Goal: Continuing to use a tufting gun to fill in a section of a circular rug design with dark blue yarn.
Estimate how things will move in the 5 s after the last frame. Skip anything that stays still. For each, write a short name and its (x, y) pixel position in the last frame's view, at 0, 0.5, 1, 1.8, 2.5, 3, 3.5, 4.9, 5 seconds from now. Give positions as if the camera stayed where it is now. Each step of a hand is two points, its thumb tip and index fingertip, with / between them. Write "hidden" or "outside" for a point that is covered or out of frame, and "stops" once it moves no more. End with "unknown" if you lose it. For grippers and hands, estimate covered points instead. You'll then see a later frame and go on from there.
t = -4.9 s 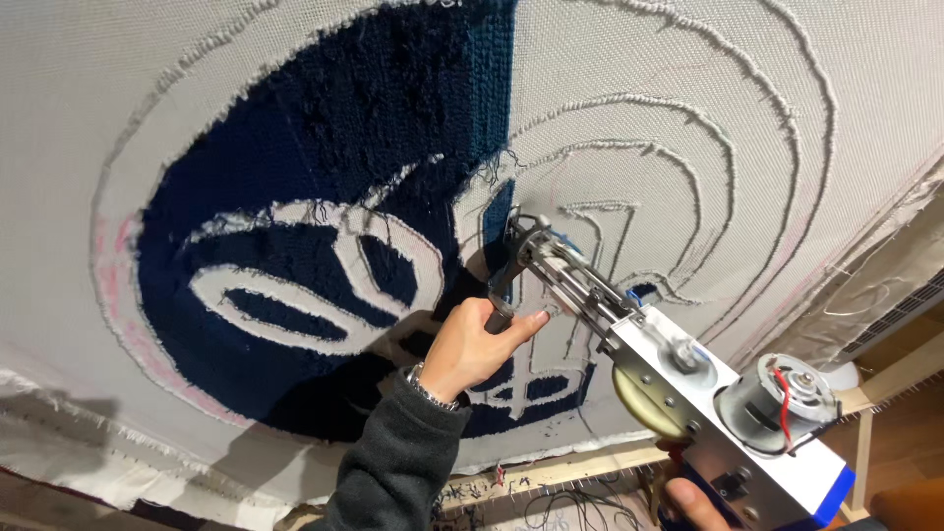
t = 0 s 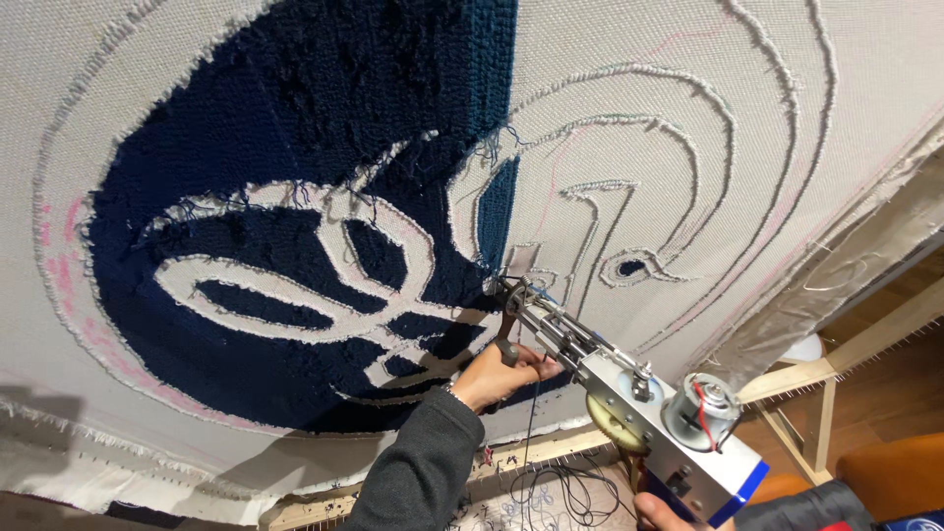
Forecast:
silver and blue tufting gun: (649, 413) (648, 411) (660, 406) (670, 398) (685, 384) (692, 374) (707, 354) (754, 318) (755, 317)
left hand: (562, 375)/(557, 374) (542, 359)/(521, 377) (542, 359)/(507, 376) (542, 343)/(502, 364) (549, 334)/(501, 355) (550, 326)/(507, 345) (554, 310)/(491, 331) (568, 267)/(507, 303) (567, 264)/(494, 295)

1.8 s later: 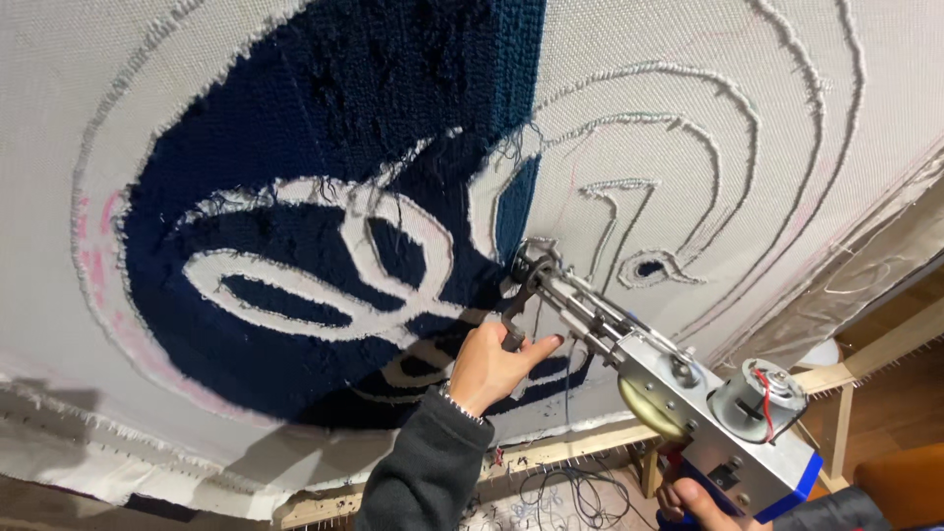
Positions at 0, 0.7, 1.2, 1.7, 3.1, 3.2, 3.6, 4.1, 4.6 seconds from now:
silver and blue tufting gun: (684, 404) (701, 390) (710, 381) (724, 360) (776, 325) (777, 324) (794, 324) (812, 342) (877, 396)
left hand: (556, 347)/(515, 367) (563, 338)/(515, 358) (564, 330)/(521, 348) (569, 314)/(506, 335) (586, 271)/(524, 307) (585, 268)/(511, 299) (591, 270)/(527, 305) (630, 314)/(651, 298) (675, 362)/(686, 358)
right hand: (686, 487)/(703, 457) (710, 486)/(673, 446) (717, 485)/(684, 442) (724, 469)/(722, 413) (781, 433)/(751, 389) (782, 431)/(756, 388) (799, 436)/(751, 388) (856, 488)/(786, 424) outside/(823, 442)

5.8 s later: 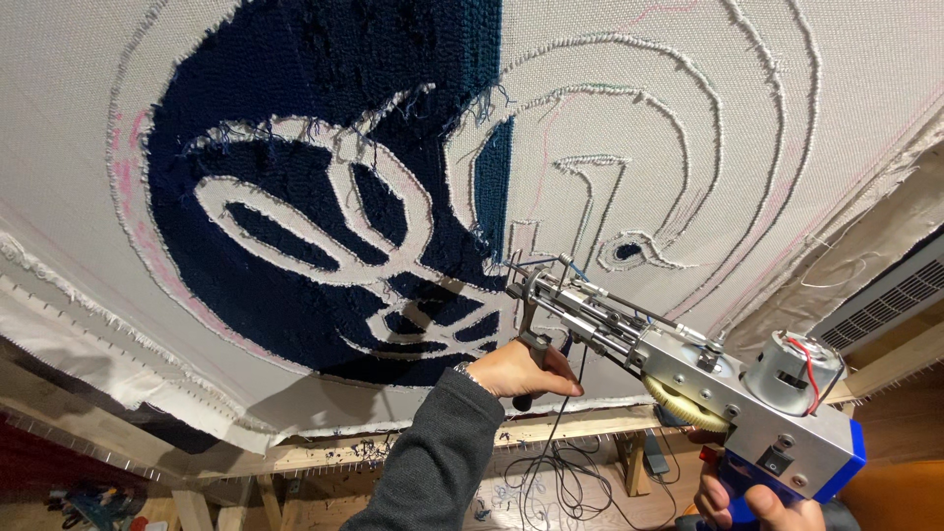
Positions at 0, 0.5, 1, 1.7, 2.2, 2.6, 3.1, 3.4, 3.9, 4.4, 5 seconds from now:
silver and blue tufting gun: (708, 386) (693, 392) (665, 382) (636, 360) (594, 352) (619, 350) (626, 355) (623, 357) (603, 349) (619, 347) (618, 346)
left hand: (578, 399)/(578, 399) (581, 388)/(588, 378) (564, 369)/(567, 355) (539, 333)/(535, 332) (499, 317)/(460, 333) (481, 315)/(457, 336) (482, 314)/(460, 335) (475, 312)/(451, 330) (465, 297)/(438, 314) (471, 300)/(440, 314) (470, 291)/(446, 309)
right hand: (761, 495)/(702, 460) (735, 497)/(688, 461) (694, 480)/(666, 443) (649, 450)/(632, 410) (610, 353)/(578, 344) (622, 431)/(634, 407) (629, 436)/(640, 411) (624, 434)/(629, 415) (596, 431)/(634, 398) (620, 426)/(630, 411) (621, 430)/(632, 407)

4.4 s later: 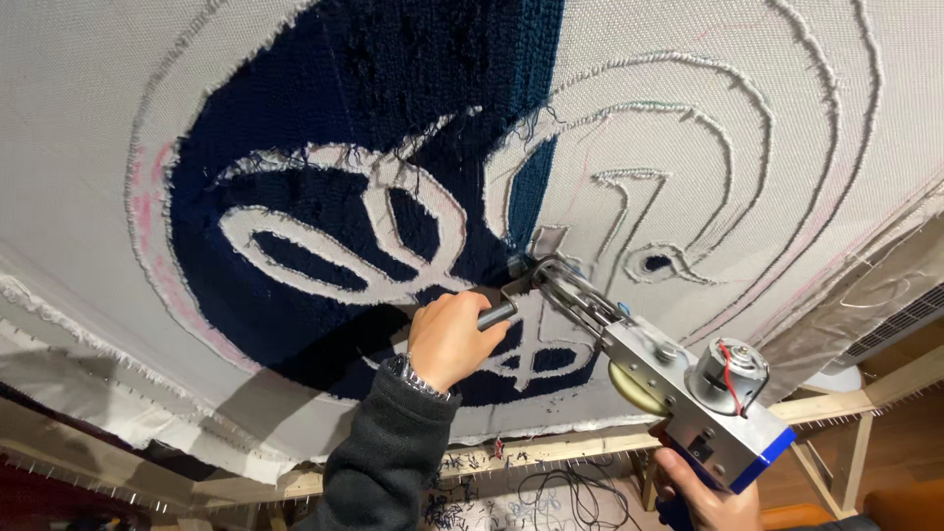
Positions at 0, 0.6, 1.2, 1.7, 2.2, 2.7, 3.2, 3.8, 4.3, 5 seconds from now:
silver and blue tufting gun: (664, 378) (664, 377) (672, 373) (660, 370) (665, 373) (674, 378) (675, 370) (687, 361) (695, 350) (707, 334)
left hand: (505, 330)/(474, 346) (505, 321)/(481, 341) (508, 312)/(481, 332) (504, 314)/(490, 325) (515, 329)/(494, 345) (516, 327)/(496, 348) (520, 320)/(499, 337) (518, 304)/(488, 327) (518, 293)/(484, 316) (525, 272)/(488, 300)
right hand: (663, 460)/(672, 443) (666, 464)/(674, 438) (671, 465)/(682, 439) (656, 464)/(679, 435) (652, 449)/(661, 434) (669, 456)/(680, 435) (677, 455)/(685, 436) (685, 443)/(680, 421) (697, 434)/(683, 410) (712, 418)/(690, 395)

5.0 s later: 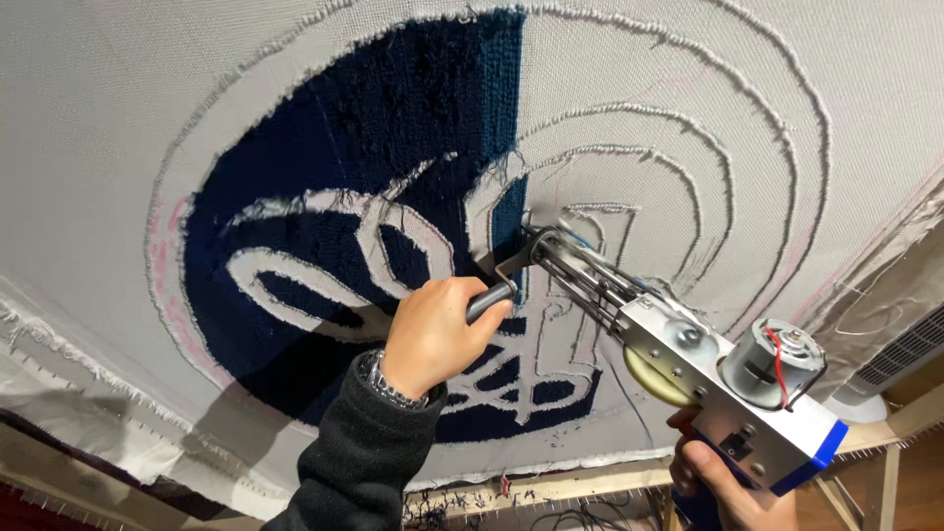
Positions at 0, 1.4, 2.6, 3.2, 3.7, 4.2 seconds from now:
silver and blue tufting gun: (684, 366) (701, 334) (712, 330) (712, 332) (834, 393) (834, 425)
left hand: (508, 309)/(473, 336) (510, 266)/(463, 310) (566, 292)/(543, 301) (598, 289)/(585, 279) (670, 336)/(663, 334) (669, 401)/(664, 393)
right hand: (697, 450)/(677, 427) (708, 425)/(689, 401) (716, 422)/(688, 401) (725, 435)/(696, 391) outside/(785, 449) outside/(792, 489)

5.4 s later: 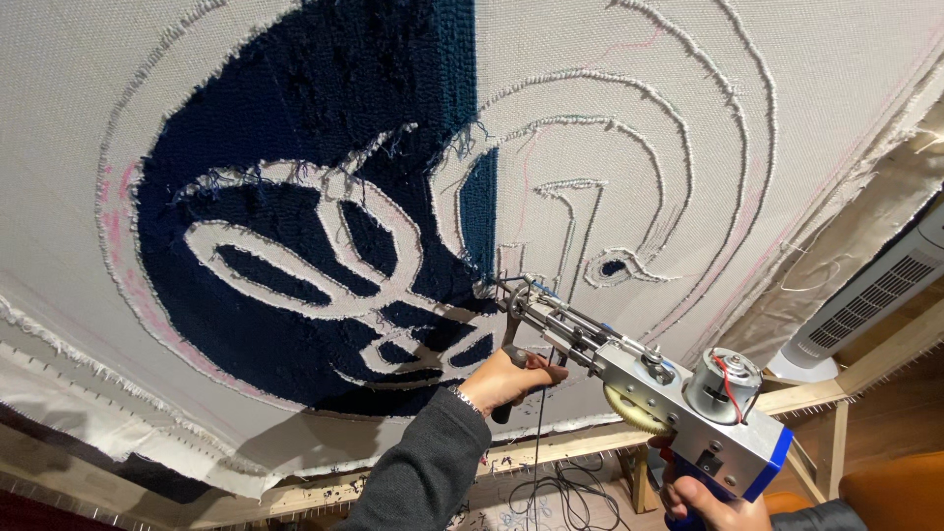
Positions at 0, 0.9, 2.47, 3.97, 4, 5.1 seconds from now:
silver and blue tufting gun: (658, 398) (615, 365) (699, 416) (659, 406) (658, 405) (601, 377)
left hand: (567, 380)/(550, 383) (535, 333)/(534, 331) (588, 385)/(592, 385) (562, 397)/(561, 397) (561, 397)/(560, 397) (499, 336)/(470, 362)
right hand: (684, 482)/(660, 446) (618, 447)/(619, 424) unknown

